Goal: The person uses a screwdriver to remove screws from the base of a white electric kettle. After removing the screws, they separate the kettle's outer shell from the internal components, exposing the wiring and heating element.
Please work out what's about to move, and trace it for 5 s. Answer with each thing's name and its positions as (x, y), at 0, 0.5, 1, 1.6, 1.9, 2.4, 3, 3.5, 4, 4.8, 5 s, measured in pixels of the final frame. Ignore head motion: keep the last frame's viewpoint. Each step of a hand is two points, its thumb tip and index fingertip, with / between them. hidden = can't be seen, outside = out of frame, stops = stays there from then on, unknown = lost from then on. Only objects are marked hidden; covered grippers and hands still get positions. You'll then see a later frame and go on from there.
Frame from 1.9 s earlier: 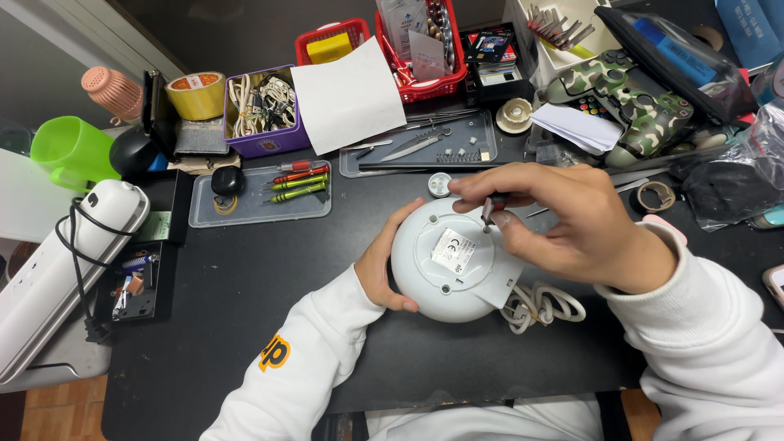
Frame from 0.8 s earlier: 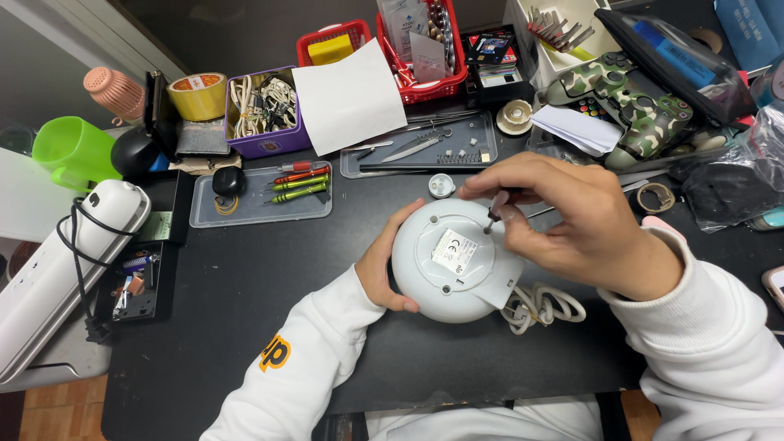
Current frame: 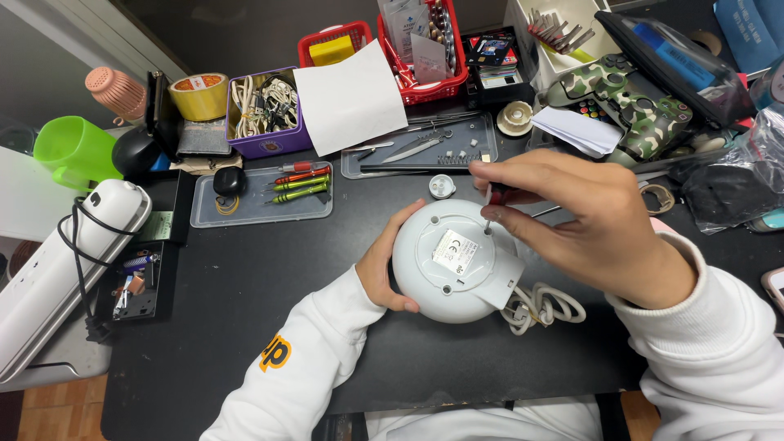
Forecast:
red-handled screwdriver: (499, 196) (498, 200) (503, 200) (498, 203) (503, 202) (502, 205) (503, 207) (501, 208) (501, 210) (493, 206) (490, 217)
right hand: (486, 209)/(477, 172) (474, 221)/(471, 176) (503, 204)/(478, 175) (494, 212)/(475, 174) (497, 215)/(478, 187) (504, 212)/(474, 179) (509, 207)/(476, 187) (491, 214)/(470, 194) (474, 230)/(468, 189) (500, 211)/(470, 186) (490, 225)/(463, 200)

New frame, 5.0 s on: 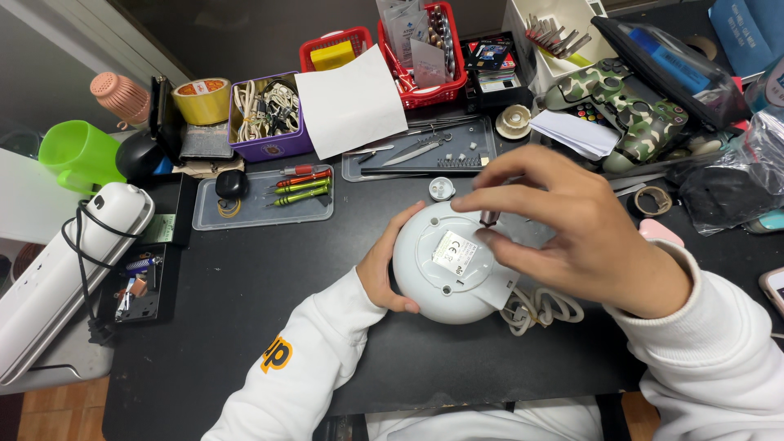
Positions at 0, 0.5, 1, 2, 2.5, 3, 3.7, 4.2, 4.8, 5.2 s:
red-handled screwdriver: (489, 218) (491, 220) (495, 216) (491, 207) (491, 213) (492, 210) (499, 206) (527, 191) (496, 248) (470, 268)
right hand: (489, 226)/(462, 202) (485, 228)/(458, 206) (496, 221)/(461, 203) (477, 221)/(457, 180) (475, 224)/(456, 201) (504, 219)/(464, 198) (491, 209)/(468, 191) (533, 185)/(519, 167) (496, 246)/(504, 220) (459, 287)/(464, 255)

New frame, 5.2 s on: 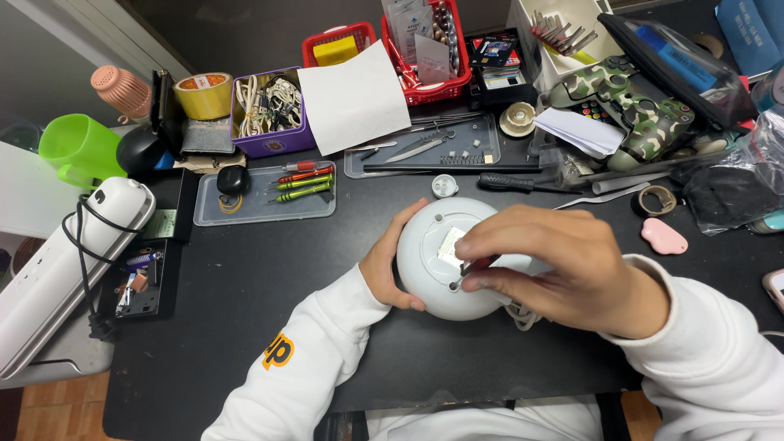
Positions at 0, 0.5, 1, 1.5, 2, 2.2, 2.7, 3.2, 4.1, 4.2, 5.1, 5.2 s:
red-handled screwdriver: (475, 266) (481, 287) (468, 284) (455, 281) (462, 279) (461, 281) (460, 277) (458, 281) (460, 266) (460, 266) (470, 281) (469, 281)
right hand: (464, 285)/(470, 253) (460, 319)/(459, 284) (466, 314)/(454, 289) (463, 279)/(447, 269) (458, 288)/(446, 267) (458, 283)/(444, 268) (465, 269)/(447, 264) (467, 275)/(447, 271) (453, 275)/(445, 258) (454, 275)/(446, 257) (451, 295)/(453, 278) (454, 291)/(451, 279)

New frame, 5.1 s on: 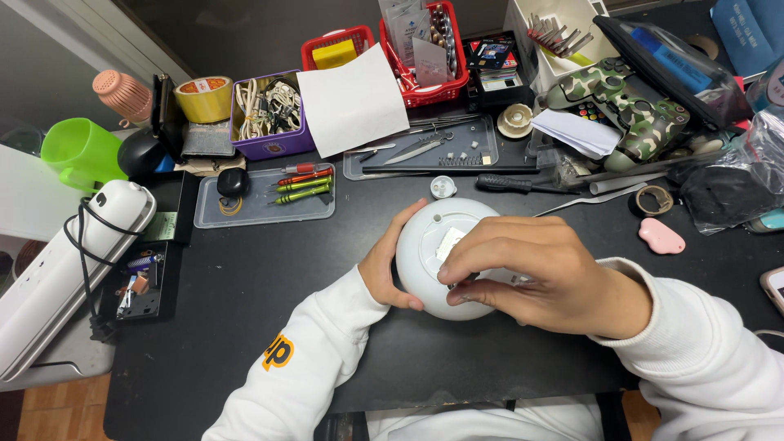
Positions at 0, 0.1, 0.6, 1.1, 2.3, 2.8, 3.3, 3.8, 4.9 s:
red-handled screwdriver: (467, 281) (466, 280) (460, 278) (459, 272) (453, 282) (456, 277) (453, 271) stops
right hand: (449, 294)/(450, 278) (451, 291)/(448, 279) (454, 283)/(437, 271) (455, 288)/(437, 268) (456, 282)/(432, 269) (472, 279)/(440, 269) (446, 283)/(440, 255) (461, 270)/(440, 250) (458, 269)/(435, 252)

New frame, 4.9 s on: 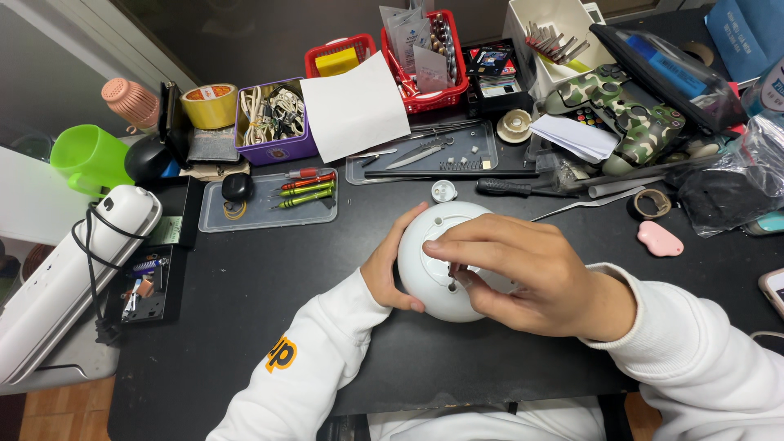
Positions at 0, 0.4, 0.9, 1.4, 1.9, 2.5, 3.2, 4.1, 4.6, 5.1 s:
right hand: (458, 270)/(435, 252) (467, 279)/(433, 255) (451, 284)/(433, 262) (461, 281)/(429, 271) (447, 285)/(439, 251) (470, 277)/(438, 256) (455, 272)/(433, 240) (471, 277)/(436, 260) (467, 273)/(437, 258) (450, 281)/(427, 272)

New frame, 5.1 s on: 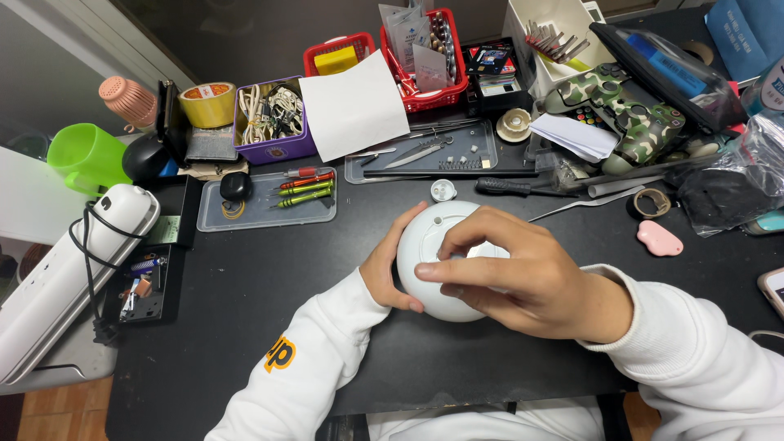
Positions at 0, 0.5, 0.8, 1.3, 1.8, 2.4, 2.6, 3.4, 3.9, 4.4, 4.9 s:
right hand: (450, 281)/(426, 272) (473, 269)/(440, 246) (445, 291)/(433, 268) (455, 283)/(434, 259) (449, 275)/(439, 246) (450, 294)/(432, 282) (445, 292)/(434, 271) (443, 302)/(429, 288) (452, 285)/(426, 288) (455, 296)/(426, 296) (446, 293)/(433, 274)

